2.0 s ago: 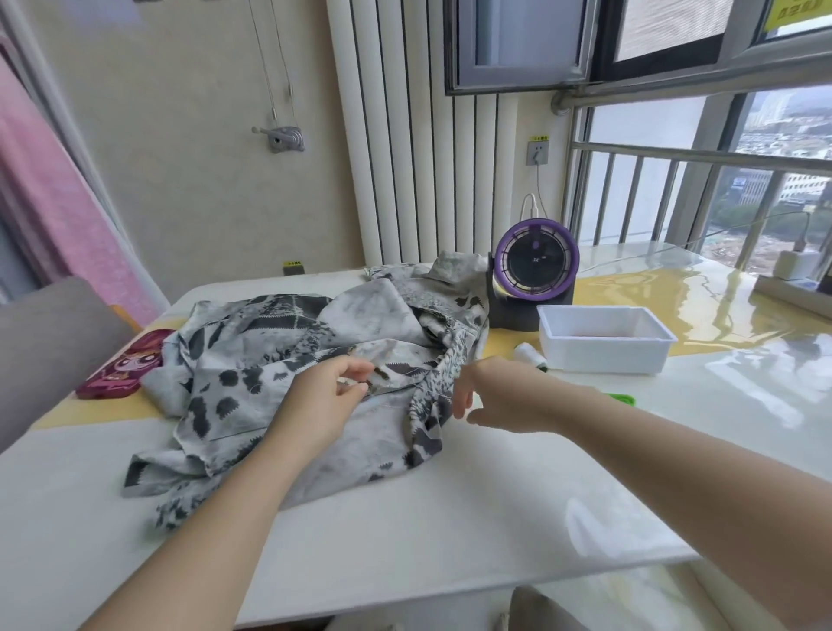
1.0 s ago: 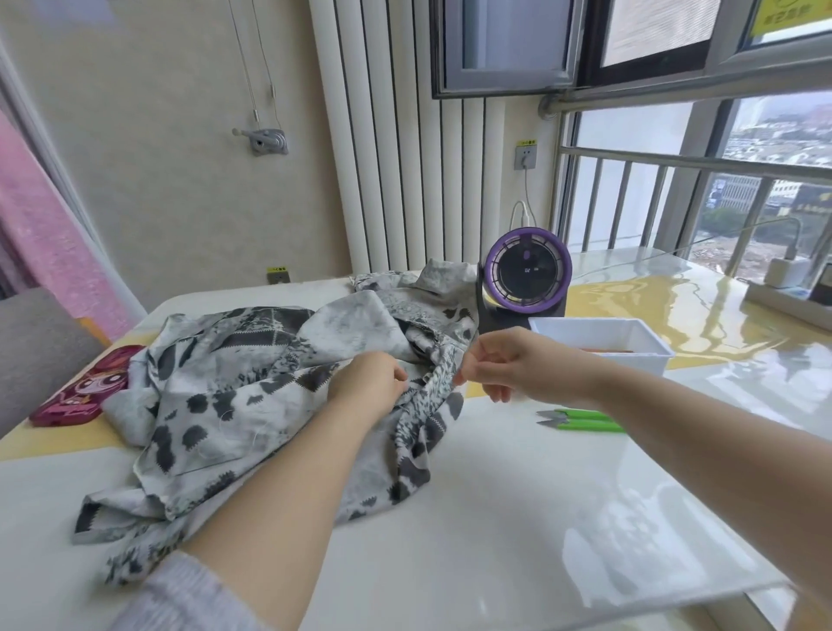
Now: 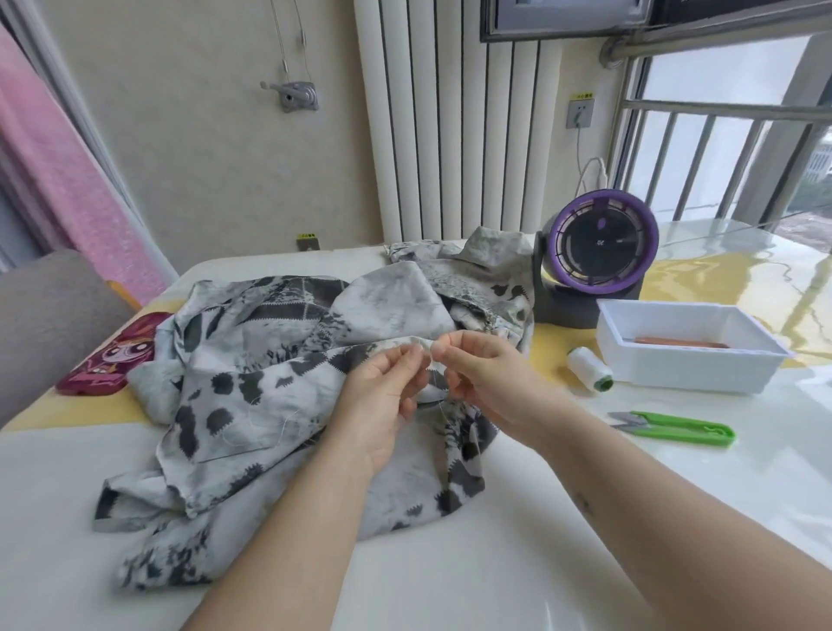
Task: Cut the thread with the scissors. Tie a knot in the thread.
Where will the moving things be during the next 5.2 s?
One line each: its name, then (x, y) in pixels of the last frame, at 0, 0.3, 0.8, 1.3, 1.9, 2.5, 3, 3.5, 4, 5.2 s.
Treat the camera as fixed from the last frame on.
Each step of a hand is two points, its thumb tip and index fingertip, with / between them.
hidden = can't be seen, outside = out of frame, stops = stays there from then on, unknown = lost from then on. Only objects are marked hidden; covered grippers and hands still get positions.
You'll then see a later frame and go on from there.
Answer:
thin white thread: (439, 390) (429, 405) (431, 410) (439, 406) (440, 408) (444, 419) (429, 426) (431, 426) (451, 399) (452, 398)
left hand: (425, 345)/(430, 346) (427, 353)/(431, 351) (435, 360)/(437, 352) (443, 365)/(450, 360) (450, 369)/(457, 371) (456, 384)/(475, 385) (435, 384)/(446, 392) (440, 386)/(451, 394) (440, 365)/(456, 373) (439, 354)/(458, 356)
right hand: (428, 345)/(432, 360) (426, 354)/(428, 370) (429, 361)/(431, 372) (436, 371)/(446, 372) (449, 380)/(445, 367) (448, 403)/(443, 379) (448, 391)/(436, 372) (439, 391)/(440, 387) (450, 360)/(446, 362) (443, 350)/(444, 354)

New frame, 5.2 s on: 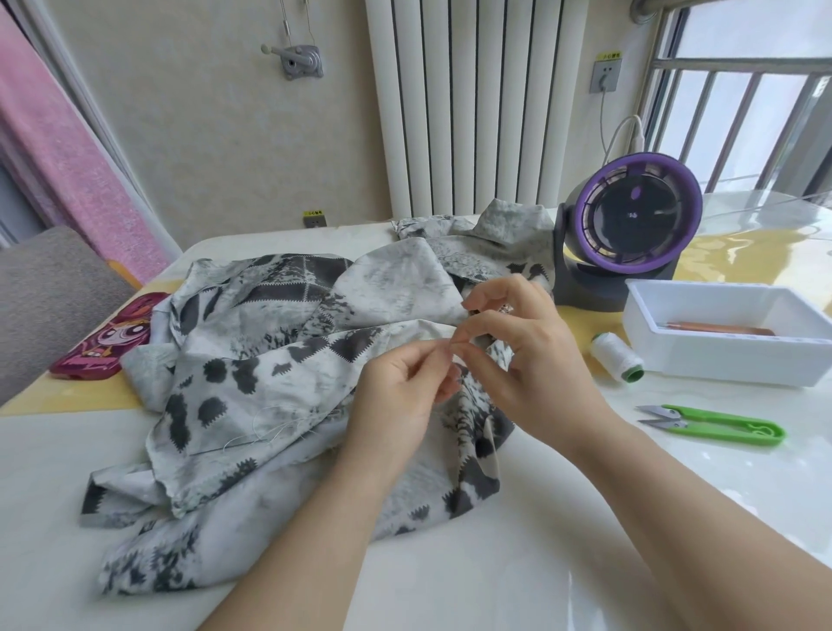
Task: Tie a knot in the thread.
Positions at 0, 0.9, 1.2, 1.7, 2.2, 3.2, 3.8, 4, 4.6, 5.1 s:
thin white thread: (463, 390) (460, 394) (458, 402) (458, 370) (458, 391) (456, 389) (453, 371) stops
left hand: (449, 342)/(471, 344) (444, 358)/(446, 390) (439, 364)/(445, 395) (430, 347)/(456, 360) (437, 347)/(448, 354) (437, 351)/(443, 361) (429, 343)/(439, 362) (435, 350)/(445, 361) (434, 348)/(443, 356) (433, 343)/(451, 356)
right hand: (454, 337)/(455, 342) (447, 363)/(449, 368) (449, 370)/(451, 381) (452, 346)/(448, 351) (439, 361)/(447, 367) (446, 360)/(456, 369) (450, 351)/(453, 361) (451, 366)/(448, 372) (445, 356)/(456, 369) (433, 351)/(445, 366)

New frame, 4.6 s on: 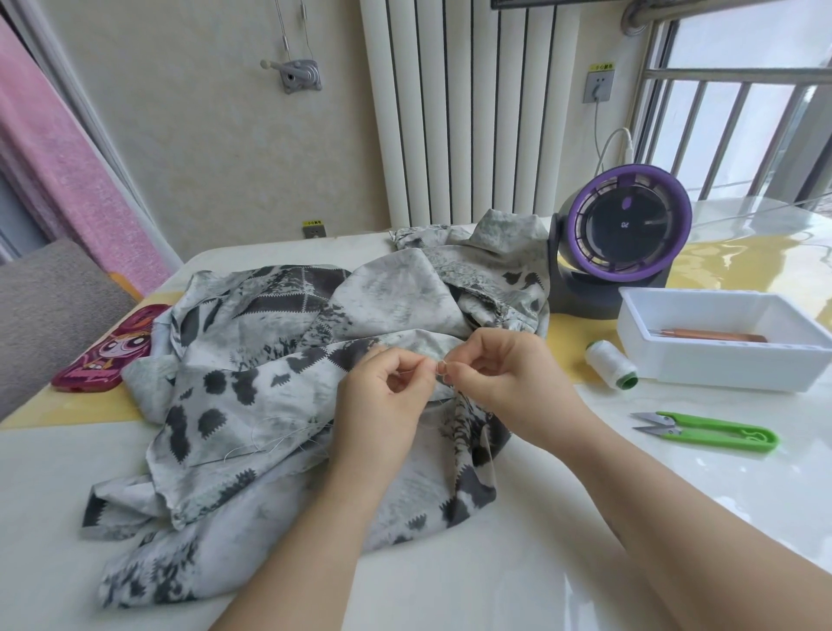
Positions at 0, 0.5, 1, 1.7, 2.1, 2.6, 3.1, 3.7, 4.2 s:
thin white thread: (447, 388) (447, 385) (439, 371) (442, 371) (440, 368) (442, 368) (451, 359) (426, 340) (434, 341)
left hand: (431, 358)/(439, 366) (429, 353)/(446, 366) (427, 349)/(439, 359) (426, 349)/(438, 358) (427, 347)/(438, 358) (436, 353)/(447, 360) (443, 355)/(454, 357) (427, 342)/(441, 331) (439, 345)/(451, 338)
right hand: (441, 366)/(451, 379) (428, 361)/(441, 376) (441, 367)/(440, 369) (447, 361)/(453, 357) (436, 366)/(438, 370) (439, 355)/(440, 367) (455, 337)/(457, 349) (426, 369)/(416, 350) (415, 358)/(426, 369)

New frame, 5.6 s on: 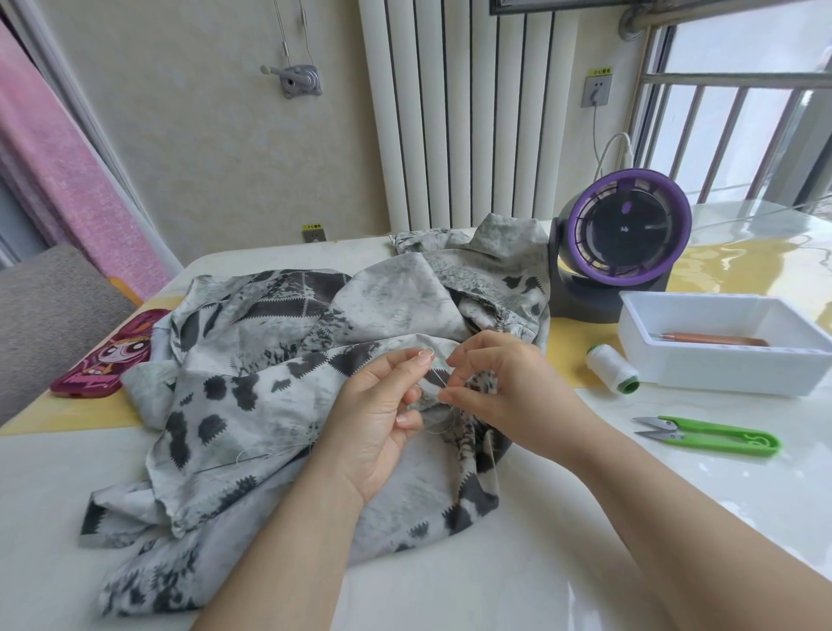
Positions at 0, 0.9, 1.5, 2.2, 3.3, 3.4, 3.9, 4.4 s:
thin white thread: (438, 377) (452, 380) (453, 378) (443, 373) (443, 356) (442, 360) (434, 371) (444, 374)
left hand: (436, 361)/(431, 354) (446, 369)/(450, 371) (434, 364)/(432, 362) (438, 368)/(448, 367) (444, 363)/(446, 363) (443, 361)/(446, 362) (437, 358)/(433, 356) (435, 369)/(442, 368)
right hand: (437, 395)/(446, 397) (447, 396)/(456, 393) (463, 382)/(469, 386) (440, 373)/(444, 371) (458, 362)/(439, 342) (437, 384)/(420, 366) (433, 381)/(437, 389) (445, 372)/(450, 367)

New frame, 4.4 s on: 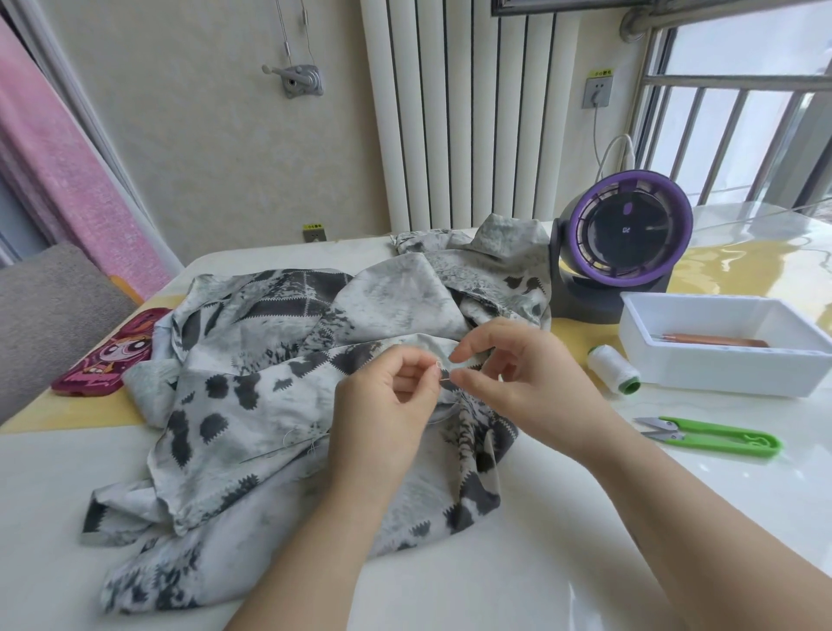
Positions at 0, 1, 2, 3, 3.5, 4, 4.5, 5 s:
left hand: (437, 369)/(444, 367) (442, 373)/(450, 376) (449, 363)/(437, 361) (426, 359)/(428, 345) (439, 370)/(437, 358) (442, 367)/(443, 364) (437, 368)/(442, 372) (440, 367)/(442, 360)
right hand: (447, 372)/(452, 367) (456, 370)/(455, 377) (435, 375)/(444, 384) (454, 351)/(461, 369) (455, 360)/(456, 370) (454, 360)/(454, 365) (452, 363)/(451, 369) (448, 365)/(447, 368)

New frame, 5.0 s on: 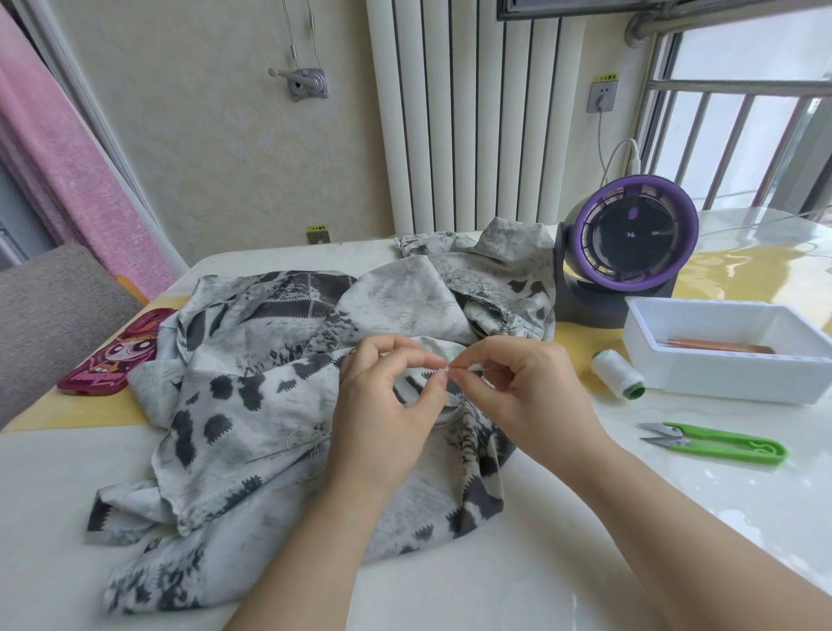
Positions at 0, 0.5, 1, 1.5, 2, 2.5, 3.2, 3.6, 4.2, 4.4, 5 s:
thin white thread: (447, 371) (450, 374) (444, 377) (460, 357) (460, 317) (446, 357) (448, 361) (442, 345) (412, 362) (420, 370) (421, 380)
left hand: (444, 370)/(446, 363) (438, 369)/(440, 345) (432, 371)/(433, 370) (475, 368)/(484, 338) (377, 332)/(399, 353) (298, 355)/(320, 385) (230, 387)/(238, 410) (215, 348)/(232, 363) (424, 343)/(421, 362) (424, 367)/(421, 367) (376, 336)/(374, 344)
right hand: (452, 368)/(451, 372) (459, 365)/(459, 376) (453, 374)/(454, 385) (456, 350)/(461, 361) (556, 276)/(552, 276) (580, 331)/(574, 343) (689, 333)/(679, 338) (661, 302)/(655, 312) (431, 402)/(383, 353) (412, 371)/(420, 389) (457, 387)/(472, 405)

